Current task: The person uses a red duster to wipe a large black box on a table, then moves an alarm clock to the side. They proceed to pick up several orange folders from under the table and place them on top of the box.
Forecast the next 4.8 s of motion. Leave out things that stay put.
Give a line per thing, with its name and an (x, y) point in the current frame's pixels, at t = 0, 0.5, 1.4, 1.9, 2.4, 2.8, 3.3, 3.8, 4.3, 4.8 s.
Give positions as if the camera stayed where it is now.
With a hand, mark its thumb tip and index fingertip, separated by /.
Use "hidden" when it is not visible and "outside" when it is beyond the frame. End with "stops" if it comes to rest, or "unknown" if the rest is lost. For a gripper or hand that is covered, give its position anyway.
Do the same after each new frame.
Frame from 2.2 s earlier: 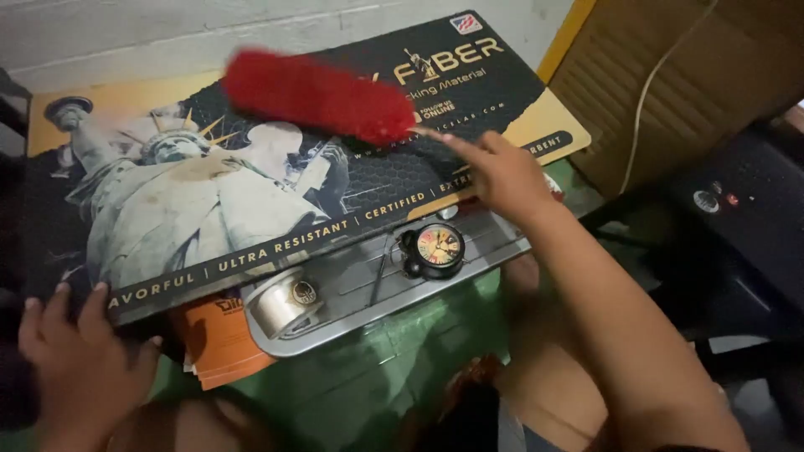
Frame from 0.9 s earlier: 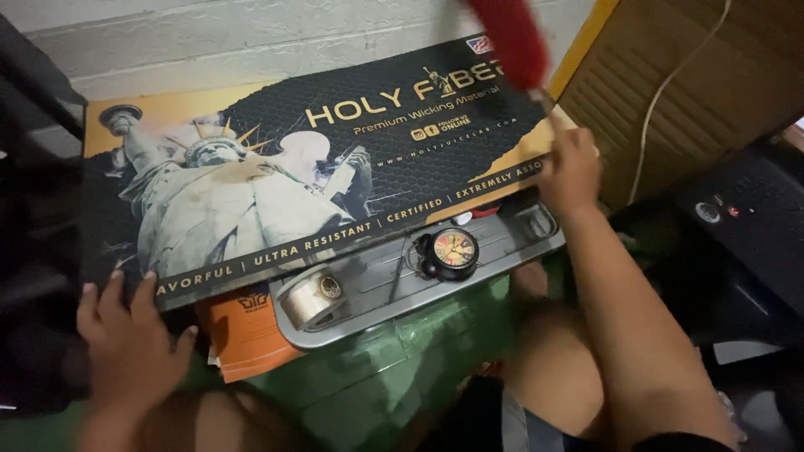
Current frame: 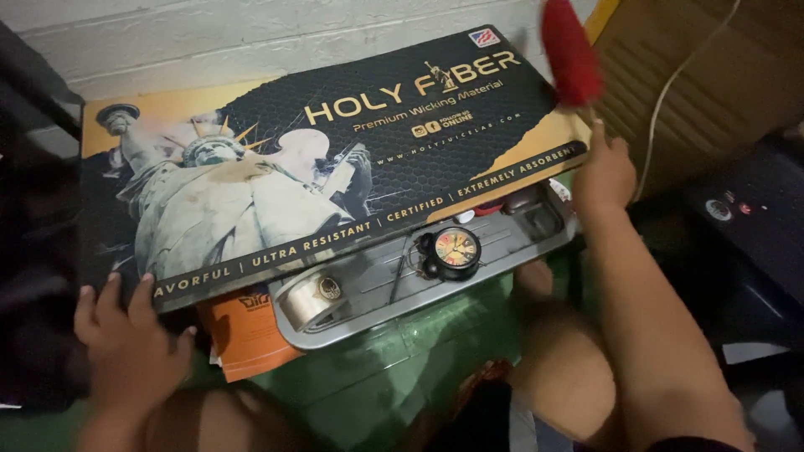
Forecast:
red duster: (573, 60) (351, 117) (454, 41) (183, 236) (181, 266) (175, 282) (167, 290) (162, 288) (186, 296) (197, 301)
left hand: (190, 333)/(145, 279) (187, 333)/(143, 278) (187, 331)/(145, 279) (81, 287)/(77, 253) (81, 248)/(81, 235) (73, 254)/(59, 244) (100, 260)/(82, 245) (130, 243)/(77, 219) (171, 254)/(148, 229) (188, 263)/(172, 236)
right hand: (598, 163)/(599, 121) (467, 196)/(440, 152) (544, 157)/(524, 113) (394, 244)/(365, 230) (372, 283)/(374, 280) (386, 297)/(360, 279) (386, 316)/(348, 299) (398, 320)/(357, 311) (400, 337)/(370, 336) (403, 346)/(377, 347)

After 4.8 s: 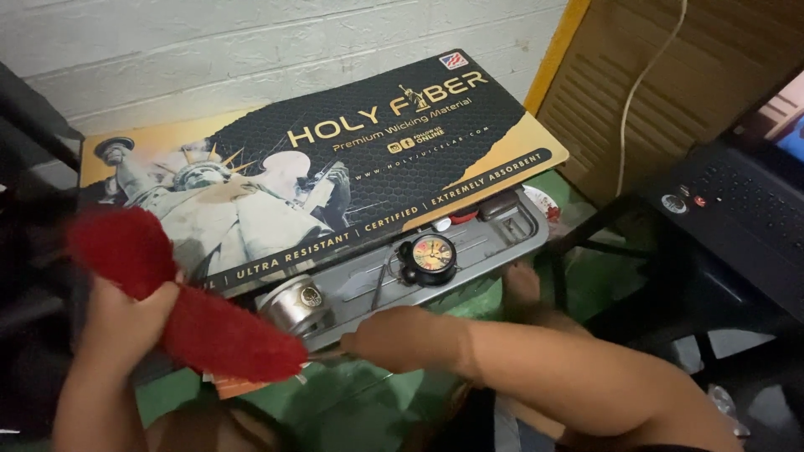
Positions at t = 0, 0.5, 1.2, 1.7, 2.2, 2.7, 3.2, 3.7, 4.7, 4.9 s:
red duster: (182, 314) (167, 278) (321, 129) (315, 162) (560, 79) (288, 173) (556, 70) (238, 195) (295, 90) (259, 192)
left hand: (175, 279)/(161, 255) (88, 271)/(57, 258) (156, 296)/(155, 283) (157, 295)/(155, 281) (159, 291)/(159, 279) (160, 290)/(161, 279) (162, 288)/(167, 271) stops
right hand: (381, 349)/(358, 352) (360, 291)/(356, 288) (423, 197)/(405, 193) (426, 219)/(395, 193) (567, 184)/(570, 126) (424, 247)/(384, 199) (565, 176)/(566, 131) (405, 244)/(352, 219) (417, 155)/(428, 188) (423, 233)/(372, 207)

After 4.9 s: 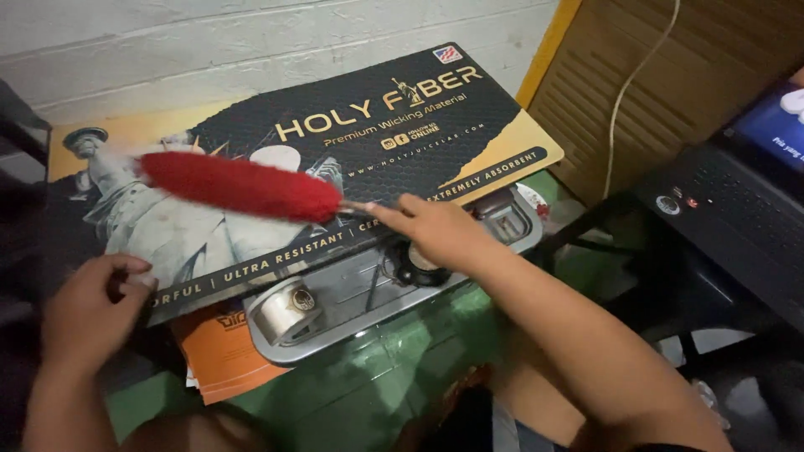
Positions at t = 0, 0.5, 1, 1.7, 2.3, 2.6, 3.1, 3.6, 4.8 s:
red duster: (249, 188) (565, 90) (297, 138) (583, 102) (377, 180) (557, 105) (307, 186) (570, 98) (329, 114)
right hand: (421, 232)/(369, 205) (565, 170)/(573, 148) (461, 221)/(419, 182) (594, 208)/(602, 158) (504, 243)/(481, 231) (581, 206)/(577, 183) (475, 251)/(434, 220) (557, 209)/(577, 173) (423, 229)/(408, 192)

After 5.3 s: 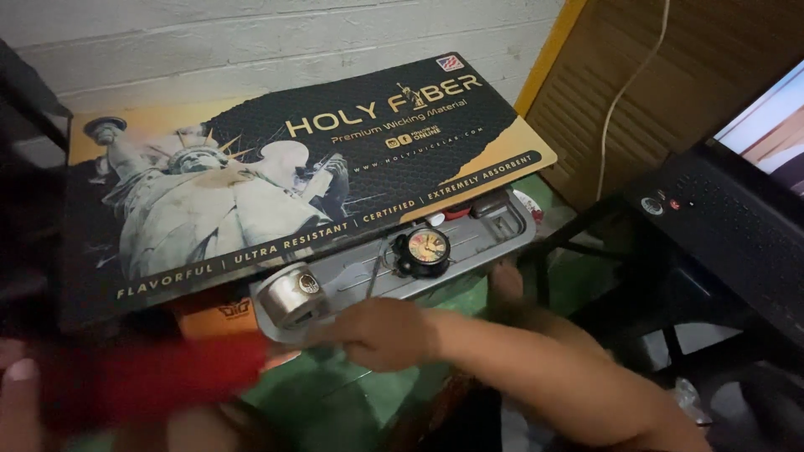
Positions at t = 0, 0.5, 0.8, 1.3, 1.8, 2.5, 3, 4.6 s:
red duster: (157, 374) (460, 82) (391, 118) (115, 171) (363, 117) (115, 142) (114, 224) hidden
black alarm clock: (423, 250) (423, 250) (423, 250) (423, 250) (423, 250) (423, 250) (423, 250) (458, 203)
left hand: (25, 367)/(37, 354) (142, 356)/(119, 299) (171, 360)/(130, 293) (176, 352)/(126, 295) (182, 350)/(137, 314) (176, 349)/(135, 296) (215, 283)/(199, 253) unknown
right hand: (352, 343)/(299, 343) (461, 194)/(464, 169) (417, 207)/(411, 186) (288, 231)/(256, 213) (367, 210)/(367, 193) (302, 231)/(271, 218) (307, 338)/(284, 325) (464, 231)/(465, 183)

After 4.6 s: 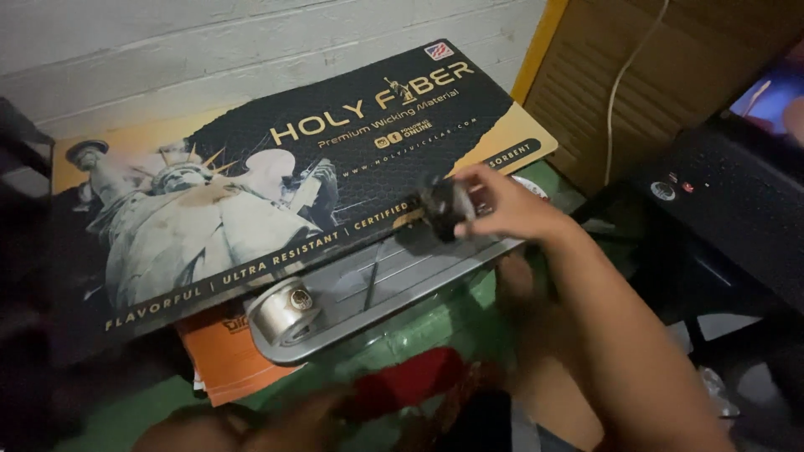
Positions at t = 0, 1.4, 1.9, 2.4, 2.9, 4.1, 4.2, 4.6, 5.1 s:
black alarm clock: (447, 207) (446, 45) (445, 34) (435, 32) stops
right hand: (456, 236)/(456, 183) (442, 63)/(470, 30) (438, 44)/(465, 20) (413, 70)/(461, 44) (389, 153)/(412, 129) (418, 262)/(407, 252) (397, 277)/(381, 265) (365, 286)/(363, 277) (388, 277)/(382, 281)

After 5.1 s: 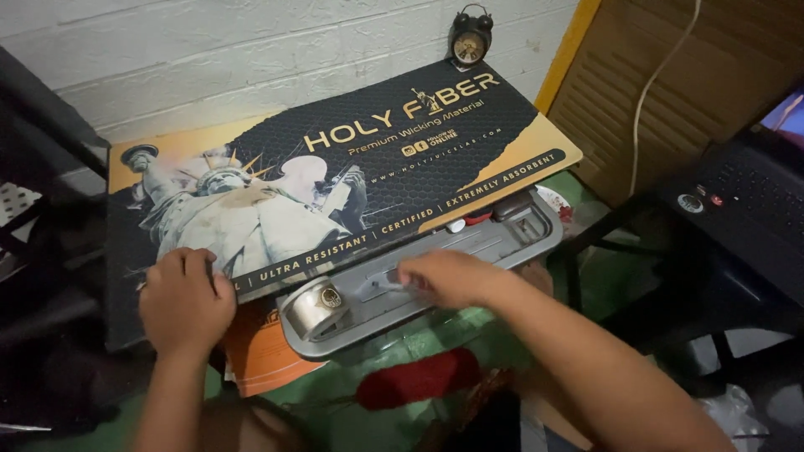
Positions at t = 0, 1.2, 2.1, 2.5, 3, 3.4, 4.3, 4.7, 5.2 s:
thin dark pen-like tool: (397, 284) (485, 104) (470, 74) (468, 77) (474, 78) (475, 77) (475, 84) stops
left hand: (215, 278)/(206, 260) (220, 288)/(210, 263) (219, 290)/(207, 263) (218, 291)/(206, 264) (216, 290)/(207, 265) (218, 290)/(206, 264) (215, 285)/(209, 265) (217, 277)/(204, 263) (247, 296)/(233, 282)
right hand: (421, 285)/(414, 289) (501, 115)/(482, 104) (482, 91)/(468, 75) (478, 90)/(467, 84) (483, 91)/(481, 87) (485, 90)/(484, 87) (492, 128)/(486, 121) (464, 180)/(463, 173) (449, 272)/(440, 268)

